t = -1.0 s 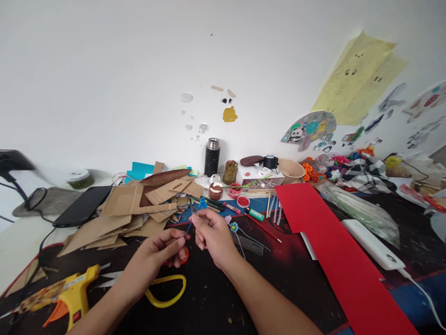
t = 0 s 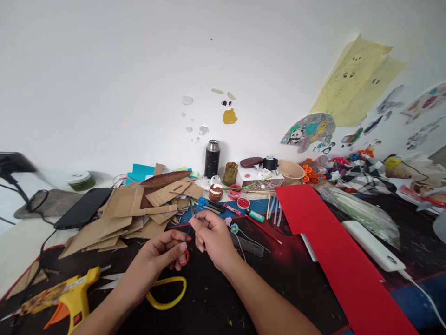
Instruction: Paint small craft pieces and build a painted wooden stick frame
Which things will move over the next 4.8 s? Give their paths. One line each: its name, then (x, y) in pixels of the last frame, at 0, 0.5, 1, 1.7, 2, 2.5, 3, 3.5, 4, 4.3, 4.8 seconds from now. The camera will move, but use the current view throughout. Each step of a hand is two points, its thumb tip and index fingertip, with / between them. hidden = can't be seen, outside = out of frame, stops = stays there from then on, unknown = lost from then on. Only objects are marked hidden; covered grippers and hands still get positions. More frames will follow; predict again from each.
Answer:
blue craft flower with dark blue stem: (195, 214) (196, 213) (195, 214) (193, 220) (179, 229) (168, 230) (173, 228) (244, 227) (241, 231) hidden hidden
blue-green craft flower with white stem: (236, 229) (236, 229) (236, 229) (236, 229) (236, 229) (236, 229) (236, 229) (236, 229) (236, 229) (237, 225) (237, 218)
left hand: (190, 242)/(188, 241) (190, 242)/(187, 241) (190, 245)/(190, 244) (193, 246)/(191, 254) (178, 230)/(179, 233) (170, 229)/(166, 235) (170, 229)/(168, 239) (173, 230)/(172, 236) (177, 231)/(176, 237) (180, 232)/(176, 238) (182, 234)/(178, 239)
right hand: (189, 217)/(194, 223) (187, 219)/(192, 226) (189, 217)/(192, 227) (189, 218)/(188, 228) (176, 233)/(181, 245) (167, 243)/(176, 249) (173, 242)/(179, 250) (248, 228)/(248, 234) (242, 235)/(246, 233) (245, 233)/(247, 236) (245, 227)/(247, 231)

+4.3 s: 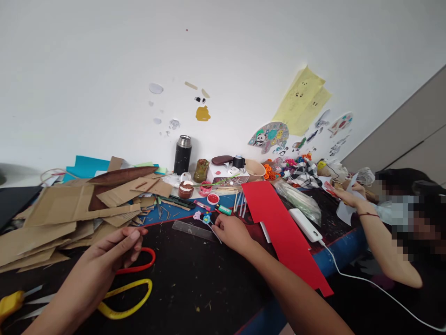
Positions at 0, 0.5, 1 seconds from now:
blue-green craft flower with white stem: (207, 220) (207, 214) (204, 204)
right hand: (214, 227)/(216, 229) (214, 221)/(216, 224) (208, 215)/(210, 219)

